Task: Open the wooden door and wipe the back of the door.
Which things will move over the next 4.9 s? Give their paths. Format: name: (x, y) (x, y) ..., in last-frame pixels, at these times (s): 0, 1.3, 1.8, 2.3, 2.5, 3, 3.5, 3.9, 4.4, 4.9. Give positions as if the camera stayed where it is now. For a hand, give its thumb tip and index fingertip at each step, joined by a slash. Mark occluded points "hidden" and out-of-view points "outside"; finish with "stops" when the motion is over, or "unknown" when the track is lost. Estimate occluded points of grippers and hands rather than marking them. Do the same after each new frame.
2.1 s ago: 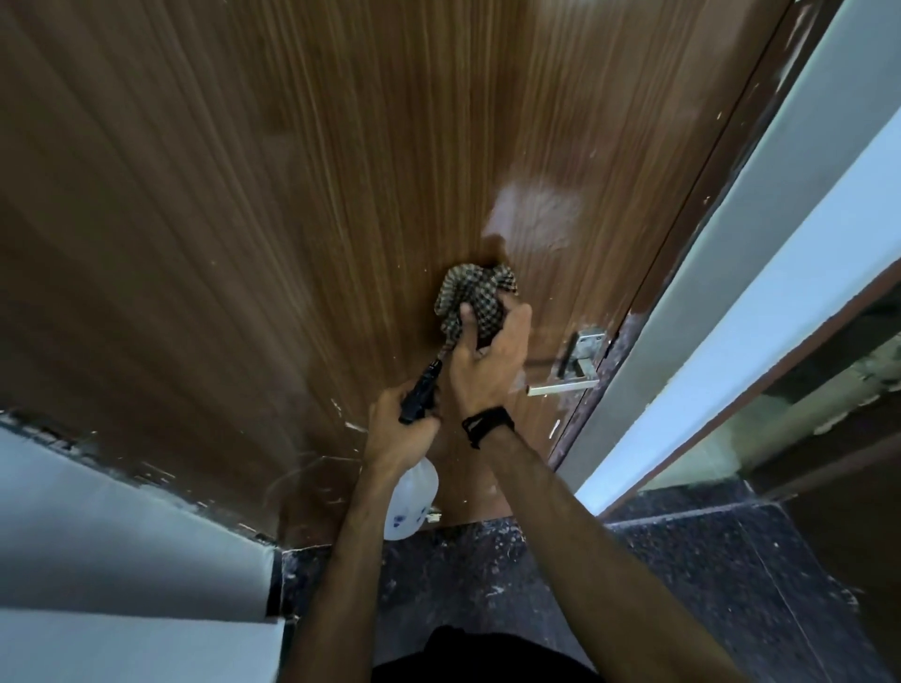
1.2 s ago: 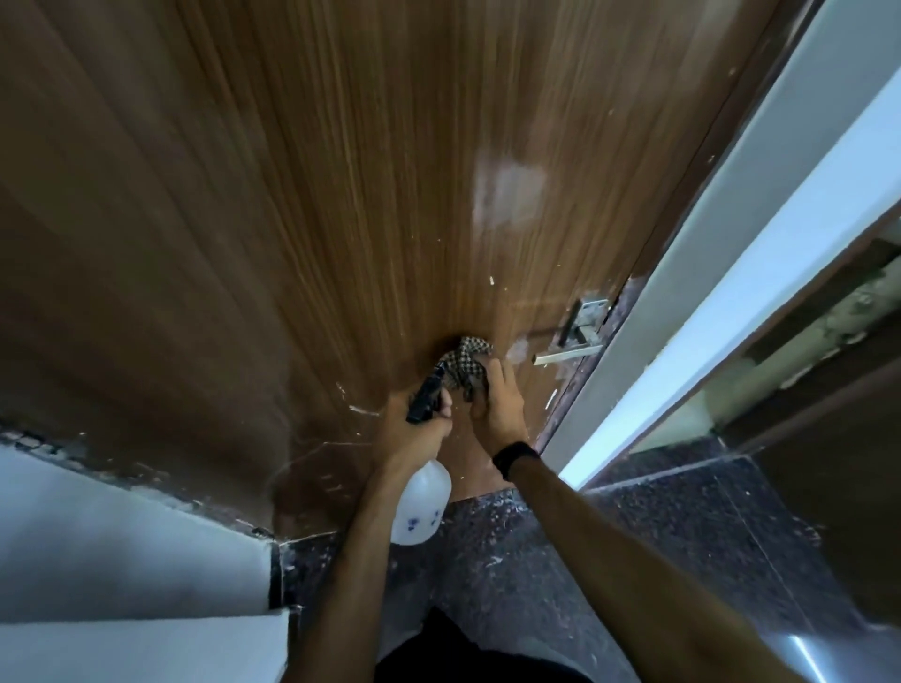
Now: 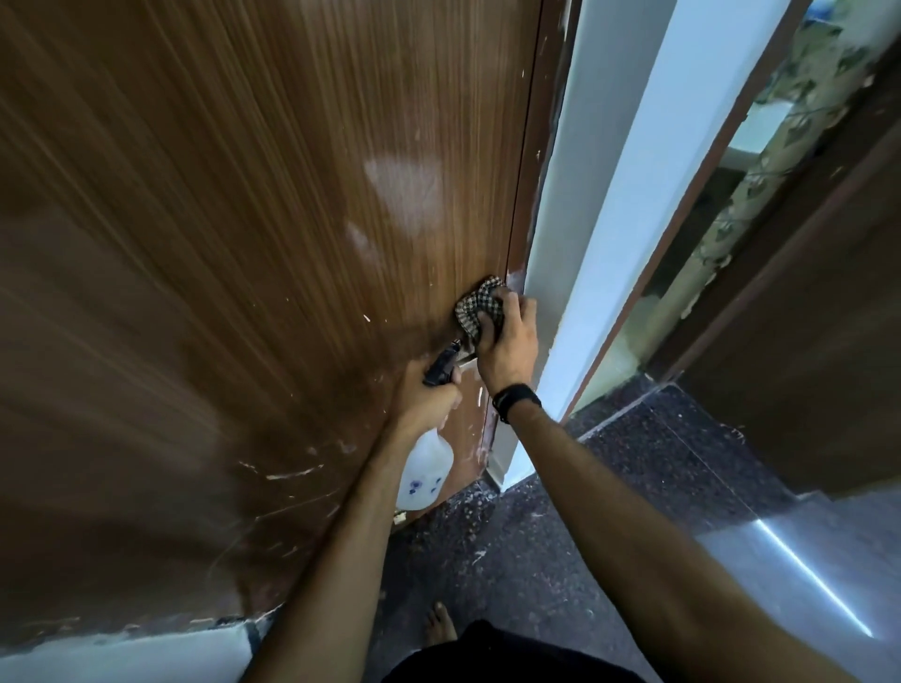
white spray bottle with black nozzle: (425, 453) (420, 486) (419, 490) (402, 498) (385, 497) (372, 486) (386, 481) (420, 481) (473, 443) (483, 454)
checkered cloth: (480, 307) (469, 366) (474, 368) (421, 369) (428, 390) (441, 383) (458, 380) (507, 350) (509, 308) (511, 299)
left hand: (445, 394)/(455, 374) (426, 434)/(432, 414) (428, 436)/(432, 417) (414, 441)/(423, 424) (406, 440)/(419, 421) (400, 435)/(417, 419) (412, 431)/(431, 413) (444, 433)/(461, 415) (490, 390)/(498, 386) (492, 406)/(502, 396)
right hand: (489, 312)/(496, 300) (469, 347)/(486, 364) (476, 342)/(487, 370) (421, 382)/(430, 376) (423, 389)/(437, 391) (434, 383)/(444, 387) (457, 377)/(464, 378) (507, 350)/(514, 349) (518, 318)/(521, 307) (523, 307)/(524, 294)

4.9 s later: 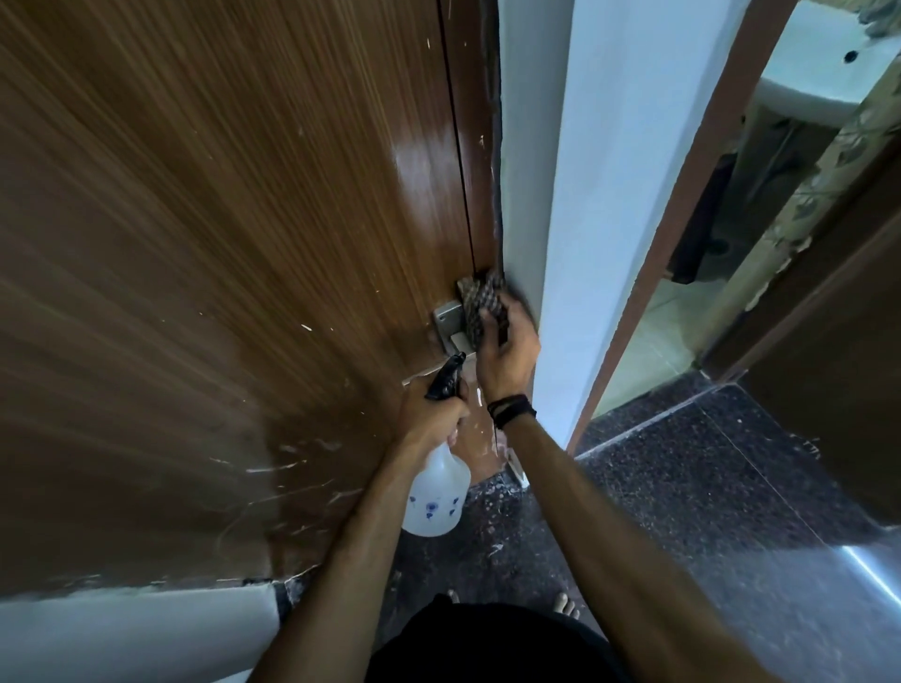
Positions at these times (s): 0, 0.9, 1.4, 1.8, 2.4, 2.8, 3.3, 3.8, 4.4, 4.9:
white spray bottle with black nozzle: (438, 475) (414, 499) (395, 532) (388, 533) (407, 534) (417, 569) (371, 562) (365, 500) (359, 501) (367, 506)
checkered cloth: (483, 303) (441, 339) (450, 386) (458, 388) (432, 396) (433, 399) (410, 402) (393, 382) (358, 409) (339, 408)
left hand: (456, 422)/(463, 413) (425, 439)/(428, 416) (410, 469)/(419, 450) (417, 475)/(425, 457) (429, 472)/(435, 456) (424, 503)/(430, 479) (388, 474)/(379, 482) (374, 434)/(371, 442) (362, 455)/(356, 445) (368, 457)/(363, 453)
right hand: (496, 312)/(498, 296) (466, 371)/(454, 339) (455, 377)/(476, 374) (460, 383)/(477, 379) (436, 396)/(460, 380) (438, 393)/(464, 376) (416, 403)/(419, 386) (403, 386)/(401, 370) (369, 413)/(357, 405) (352, 404)/(344, 397)

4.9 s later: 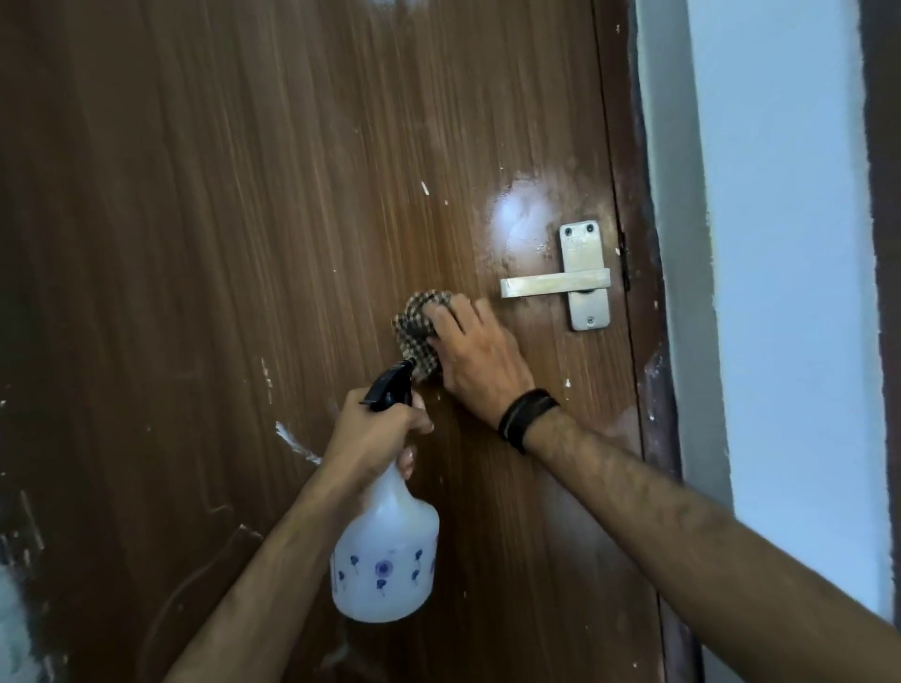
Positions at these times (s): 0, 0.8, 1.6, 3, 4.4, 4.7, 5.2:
white spray bottle with black nozzle: (387, 528) (512, 579) (536, 565) (374, 615) (275, 632) (273, 655) (229, 660)
checkered cloth: (424, 331) (589, 466) (628, 361) (449, 444) (308, 389) (332, 493) (297, 461)
left hand: (427, 424)/(423, 412) (567, 491)/(569, 480) (594, 483)/(597, 469) (415, 516)/(413, 503) (308, 517)/(303, 512) (304, 538)/(304, 536) (257, 530)/(260, 526)
right hand: (440, 340)/(434, 311) (593, 480)/(599, 456) (643, 364)/(663, 341) (457, 449)/(455, 421) (324, 395)/(303, 369) (355, 510)/(323, 483) (309, 473)/(278, 448)

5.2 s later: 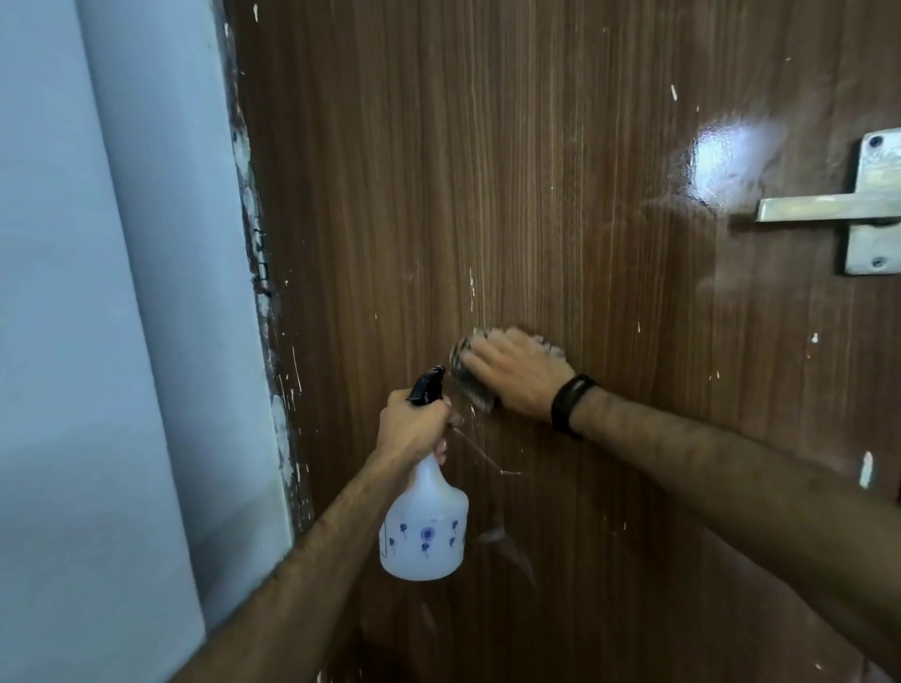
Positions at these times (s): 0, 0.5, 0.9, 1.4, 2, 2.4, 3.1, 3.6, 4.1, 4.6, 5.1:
white spray bottle with black nozzle: (424, 501) (392, 517) (349, 463) (348, 463) (341, 483) (323, 483) (423, 490) (389, 492) (326, 487) (315, 488) (318, 484)
checkered cloth: (480, 366) (459, 350) (388, 282) (385, 355) (404, 353) (378, 390) (433, 289) (399, 329) (326, 376) (290, 370) (280, 374)
left hand: (449, 412)/(452, 409) (422, 431)/(424, 426) (378, 393)/(375, 387) (376, 405)/(375, 393) (358, 423)/(359, 414) (334, 413)/(335, 406) (434, 421)/(429, 414) (402, 428)/(400, 418) (326, 429)/(326, 417) (309, 427)/(303, 421) (312, 423)/(309, 419)
right hand: (489, 379)/(466, 352) (470, 356)/(455, 332) (401, 286)/(393, 263) (396, 356)/(386, 339) (412, 352)/(403, 330) (383, 393)/(368, 373) (439, 293)/(439, 265) (406, 328)/(402, 307) (331, 374)/(322, 357) (291, 366)/(283, 351) (281, 369)/(275, 357)

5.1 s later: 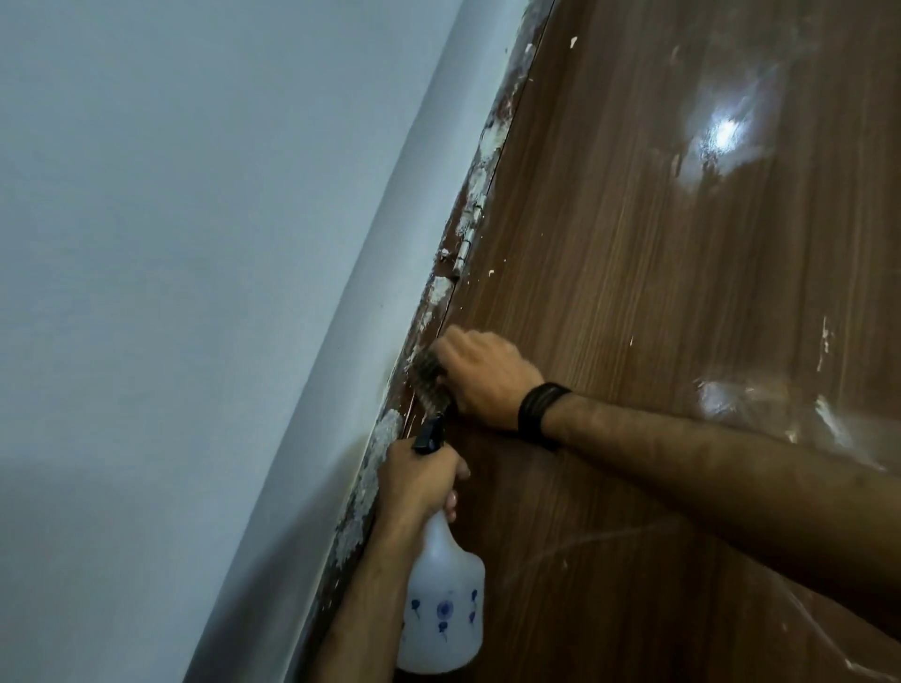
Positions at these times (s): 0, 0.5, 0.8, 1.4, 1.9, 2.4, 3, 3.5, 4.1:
white spray bottle with black nozzle: (439, 577) (370, 644) outside outside outside outside outside outside outside
checkered cloth: (432, 380) (413, 398) (426, 419) (436, 457) (390, 501) (481, 592) (520, 526) (512, 507) (642, 467)
left hand: (460, 466)/(460, 458) (411, 536)/(411, 523) (410, 601)/(413, 581) outside outside outside outside outside (591, 662)/(598, 643)
right hand: (440, 373)/(437, 354) (428, 392)/(422, 371) (438, 408)/(431, 384) (462, 462)/(454, 437) (420, 514)/(406, 483) (509, 599)/(493, 568) (540, 544)/(536, 512) (535, 531)/(529, 492) (661, 478)/(668, 449)

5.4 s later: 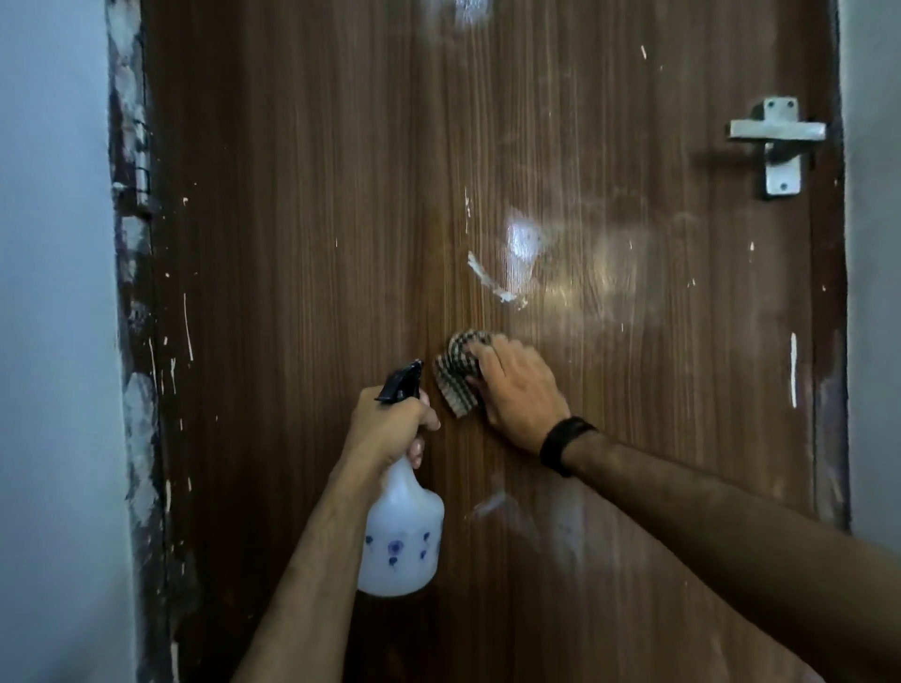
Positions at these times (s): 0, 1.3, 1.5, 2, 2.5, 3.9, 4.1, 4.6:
white spray bottle with black nozzle: (400, 513) outside outside outside outside outside outside outside
checkered cloth: (462, 369) (481, 511) (464, 491) (417, 483) (381, 551) (308, 620) (287, 676) (228, 682)
left hand: (432, 425)/(430, 409) (408, 659)/(407, 640) (403, 655)/(401, 638) outside outside outside outside outside
right hand: (474, 374)/(477, 349) (493, 521)/(491, 489) (474, 503)/(477, 472) (431, 487)/(432, 462) (402, 564)/(389, 533) (327, 627)/(311, 604) (307, 681)/(287, 663) outside/(222, 675)

